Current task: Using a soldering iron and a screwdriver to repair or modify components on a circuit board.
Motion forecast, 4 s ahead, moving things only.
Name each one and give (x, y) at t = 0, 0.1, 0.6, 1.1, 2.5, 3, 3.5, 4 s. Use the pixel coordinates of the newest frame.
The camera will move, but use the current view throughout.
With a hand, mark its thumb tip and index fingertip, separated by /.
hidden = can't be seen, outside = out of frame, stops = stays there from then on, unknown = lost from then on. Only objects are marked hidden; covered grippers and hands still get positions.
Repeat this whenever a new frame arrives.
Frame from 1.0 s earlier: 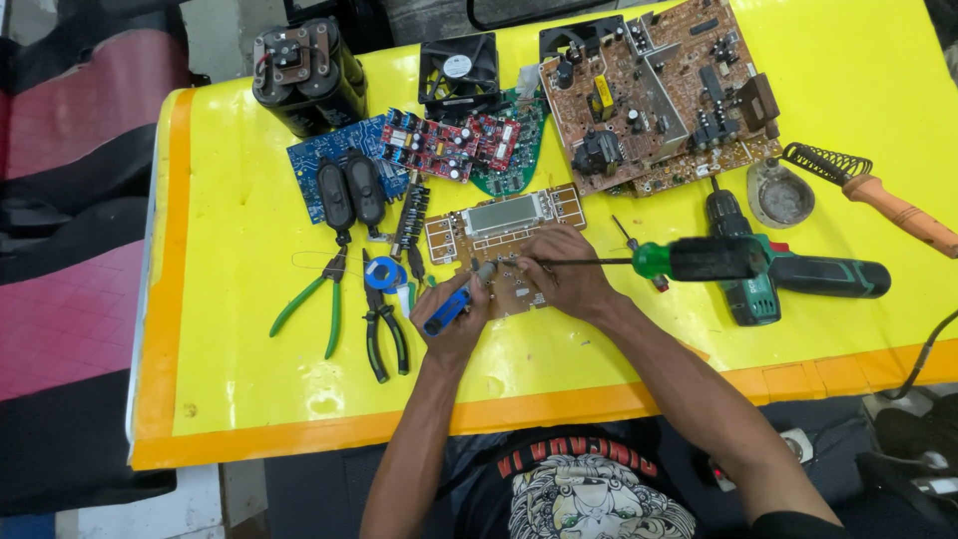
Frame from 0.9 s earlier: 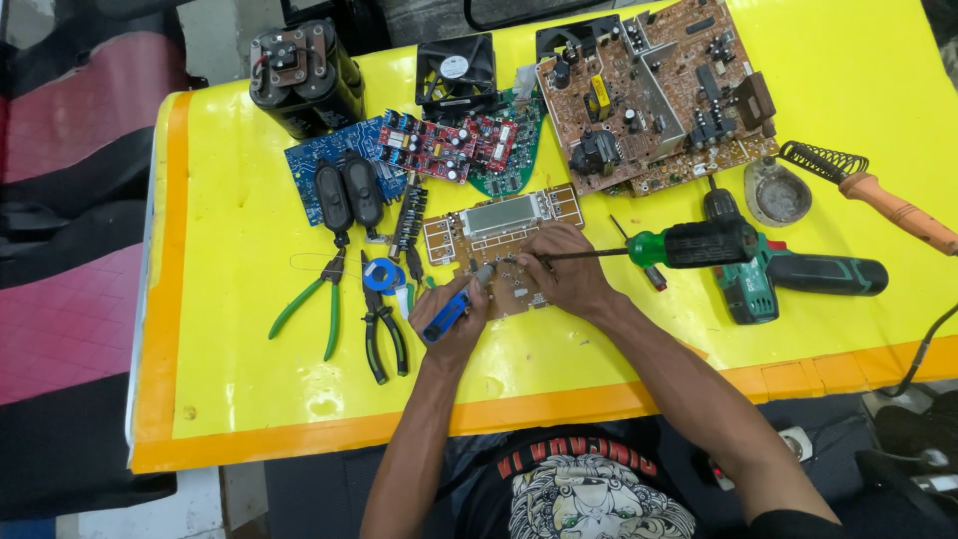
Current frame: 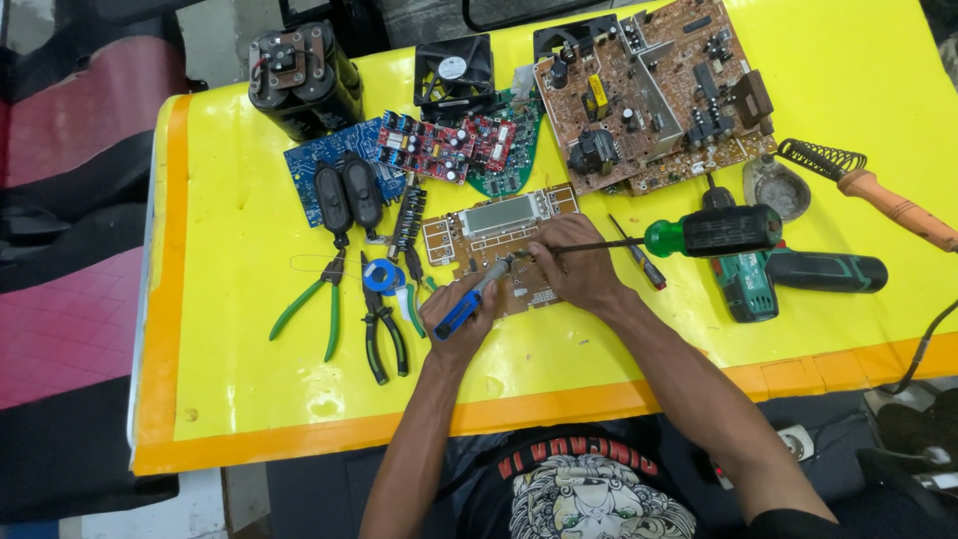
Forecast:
large screwdriver with green and black handle: (663, 238) (673, 234) (653, 214) (646, 265) (661, 251) (656, 259) (663, 250) (652, 247)
right hand: (529, 245)/(538, 253) (536, 243)/(544, 254) (536, 242)/(548, 252) (538, 232)/(552, 241) (536, 235)/(540, 240) (536, 234)/(539, 239) (541, 231)/(543, 232) (531, 239)/(537, 244)

